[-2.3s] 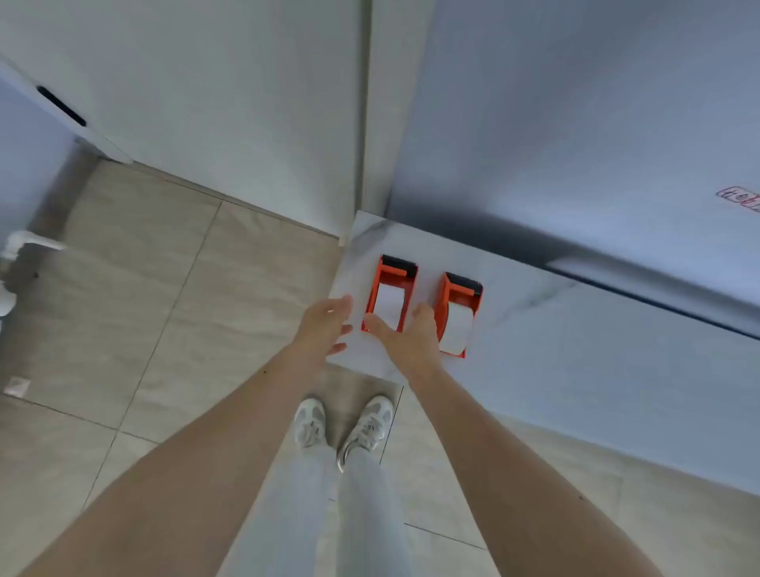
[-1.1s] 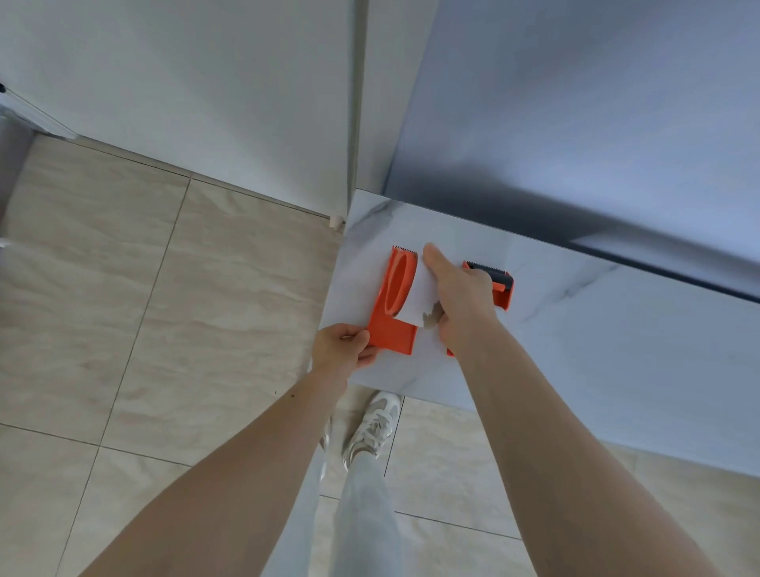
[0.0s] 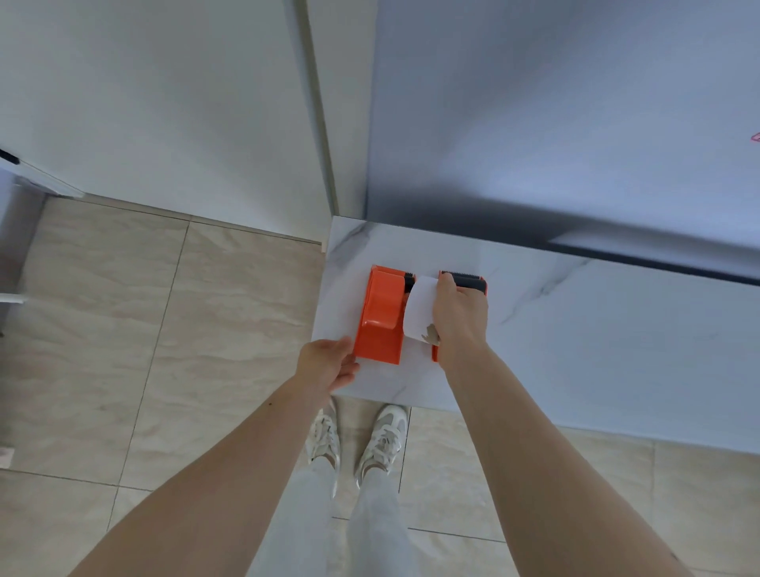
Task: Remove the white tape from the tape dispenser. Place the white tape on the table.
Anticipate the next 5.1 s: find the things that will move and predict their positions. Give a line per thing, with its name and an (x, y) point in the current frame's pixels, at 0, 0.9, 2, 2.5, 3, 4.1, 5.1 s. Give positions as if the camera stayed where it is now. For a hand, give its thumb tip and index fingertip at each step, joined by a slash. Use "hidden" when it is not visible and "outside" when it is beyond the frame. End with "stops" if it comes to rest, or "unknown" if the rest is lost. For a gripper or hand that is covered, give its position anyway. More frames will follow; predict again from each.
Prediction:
orange tape dispenser: (382, 315) (403, 332) (403, 332) hidden hidden hidden hidden
white tape roll: (420, 309) (526, 295) outside outside outside outside outside
left hand: (349, 342)/(347, 352) (556, 249)/(520, 252) outside outside outside outside outside
right hand: (445, 277)/(433, 288) (575, 277)/(521, 301) outside outside outside outside outside

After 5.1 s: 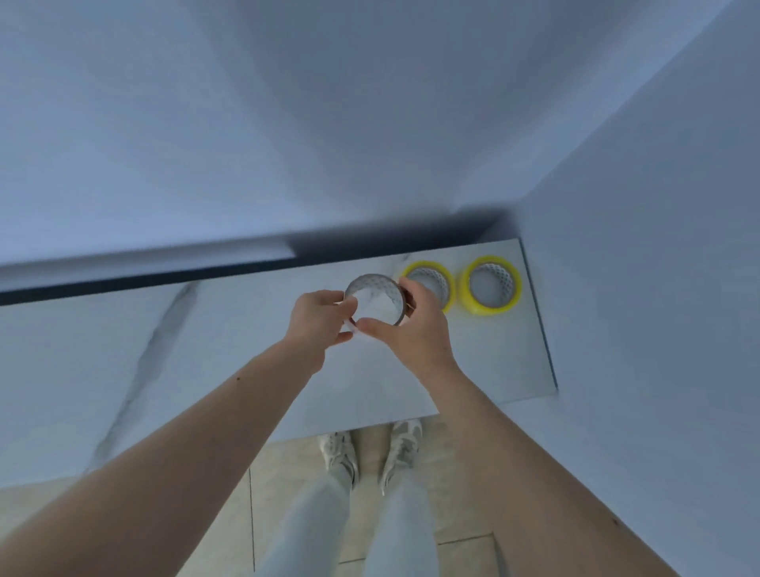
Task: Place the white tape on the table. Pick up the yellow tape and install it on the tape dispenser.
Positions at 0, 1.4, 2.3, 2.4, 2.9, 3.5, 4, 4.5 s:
white tape roll: (374, 302) (361, 292) stops
yellow tape roll: (429, 285) (424, 288) (422, 285) (425, 287) (403, 275) (331, 308) (178, 386) outside
left hand: (353, 302)/(346, 299) (339, 293)/(339, 296) (348, 273)/(348, 279) (359, 268)/(363, 274) (408, 261)/(405, 267) (323, 294)/(328, 291) (127, 363)/(145, 379) outside
right hand: (355, 320)/(393, 282) (399, 320)/(409, 286) (424, 278)/(426, 274) (429, 270)/(431, 269) (408, 237)/(411, 242) (332, 253)/(342, 264) (160, 347)/(168, 353) outside

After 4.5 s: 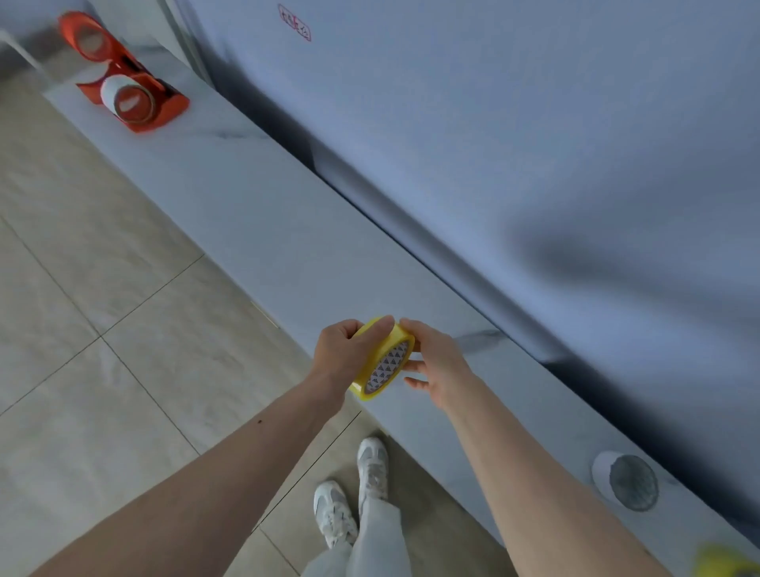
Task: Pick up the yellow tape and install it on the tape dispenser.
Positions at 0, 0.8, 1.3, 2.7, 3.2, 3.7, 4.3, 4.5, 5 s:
orange tape dispenser: (104, 59) (104, 59) (104, 59) (104, 59) (96, 63) (85, 67) (91, 73) (91, 70) (80, 60)
yellow tape roll: (382, 358) (209, 224) (85, 140) (58, 13) (91, 38) (83, 40) (86, 40) (81, 36) (65, 24)
left hand: (392, 315)/(378, 342) (193, 173)/(197, 204) (60, 86)/(74, 120) outside outside/(105, 40) outside/(109, 39) (84, 24)/(107, 38) (80, 26)/(101, 36) (73, 26)/(82, 22)
right hand: (402, 322)/(394, 331) (225, 190)/(227, 205) (116, 113)/(113, 122) outside/(69, 4) (114, 23)/(104, 30) (113, 36)/(102, 40) (113, 34)/(103, 43) (106, 27)/(109, 36) (102, 43)/(104, 49)

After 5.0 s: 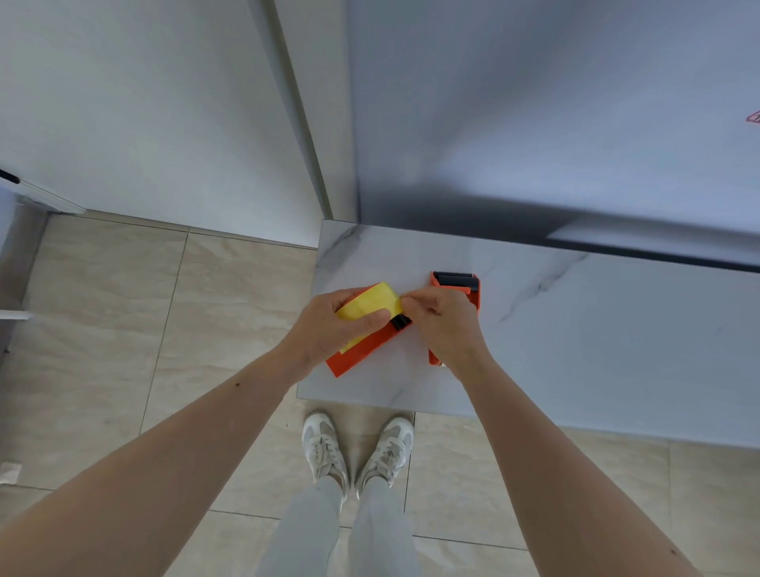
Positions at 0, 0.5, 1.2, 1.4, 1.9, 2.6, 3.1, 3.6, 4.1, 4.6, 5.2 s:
orange tape dispenser: (368, 334) (365, 336) (366, 328) (367, 325) (364, 328) (365, 330) (368, 327) (369, 328) (364, 330) (369, 313) (365, 318)
yellow tape roll: (368, 313) (368, 317) (350, 338) (351, 343) (351, 343) (359, 341) (358, 331) (359, 333) (351, 337) (355, 332) (352, 340)
left hand: (390, 310)/(380, 292) (389, 313)/(381, 292) (361, 351)/(355, 330) (363, 352)/(367, 334) (354, 320)/(343, 343) (363, 303)/(345, 330) (359, 303)/(354, 306) (359, 304)/(354, 305) (350, 312)/(358, 314) (381, 345)/(351, 305) (365, 357)/(342, 305)
right hand: (409, 297)/(400, 301) (410, 297)/(410, 304) (386, 327)/(381, 333) (380, 328)/(373, 320) (369, 323)/(367, 321) (380, 307)/(379, 312) (390, 306)/(389, 326) (398, 343)/(391, 340) (400, 319)/(399, 322) (431, 268)/(425, 277) (454, 209)/(451, 221)

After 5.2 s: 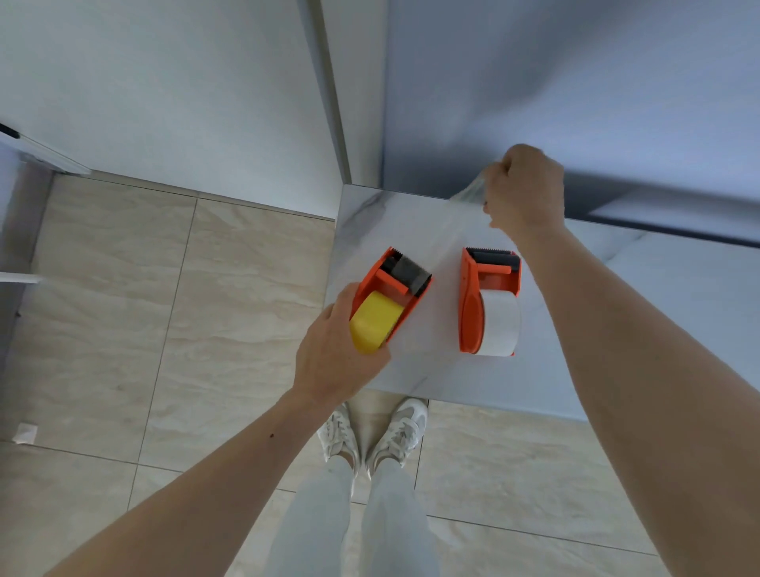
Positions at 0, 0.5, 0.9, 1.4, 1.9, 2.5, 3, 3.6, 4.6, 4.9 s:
orange tape dispenser: (388, 296) (379, 295) (387, 312) (384, 287) (375, 227) (381, 223) (393, 284) (392, 300) stops
yellow tape roll: (375, 321) (364, 317) (365, 335) (342, 326) (342, 262) (356, 242) (380, 285) (388, 312) (388, 322) (389, 323)
left hand: (389, 341)/(366, 282) (372, 329)/(348, 282) (377, 354)/(356, 302) (354, 317)/(325, 275) (345, 244)/(323, 229) (369, 210)/(333, 203) (407, 276)/(378, 251) (417, 316)/(370, 278) (429, 315)/(374, 271) (414, 318)/(401, 273)
right hand: (504, 172)/(499, 188) (507, 162)/(495, 173) (536, 153)/(530, 157) (539, 192)/(549, 181) (487, 279)/(478, 254) (397, 301)/(409, 307) (386, 357)/(380, 352) (391, 370)/(377, 372) (433, 281)/(416, 272) (426, 276)/(394, 280)

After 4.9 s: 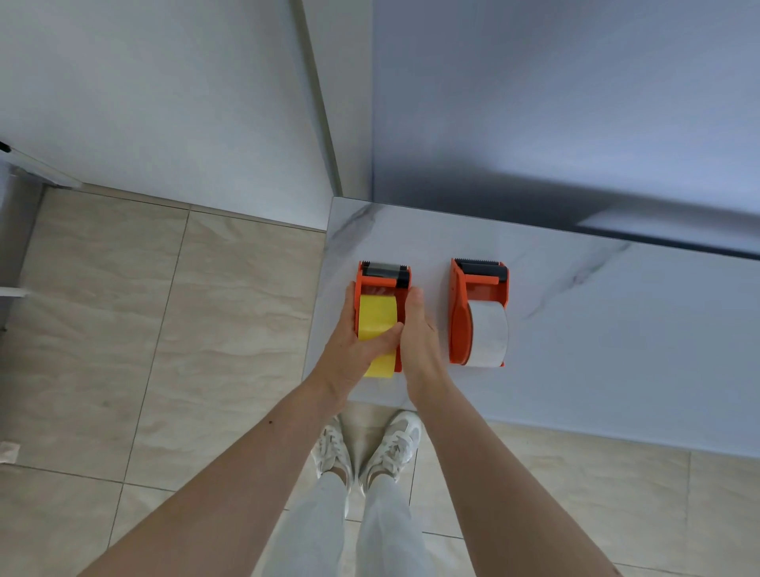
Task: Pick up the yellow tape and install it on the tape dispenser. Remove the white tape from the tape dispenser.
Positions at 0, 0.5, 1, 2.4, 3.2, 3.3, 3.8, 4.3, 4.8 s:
orange tape dispenser: (479, 309) (479, 309) (479, 309) (488, 312) (476, 311) (477, 312) (477, 329) (502, 337) (502, 323)
white tape roll: (487, 333) (487, 333) (487, 333) (486, 335) (486, 328) (487, 324) (492, 306) (499, 306) (532, 318)
left hand: (402, 329)/(389, 285) (403, 327)/(383, 280) (402, 321)/(386, 283) (447, 315)/(451, 320) (451, 357)/(449, 344) (452, 355)/(450, 344) (448, 349)/(443, 340) (491, 292)/(494, 288) (488, 292)/(491, 293)
right hand: (414, 287)/(383, 291) (416, 288)/(380, 293) (419, 289)/(383, 293) (489, 322)/(498, 347) (491, 301)/(486, 327) (493, 297)/(487, 325) (503, 261)/(500, 285) (508, 262)/(510, 289) (552, 273)/(566, 302)

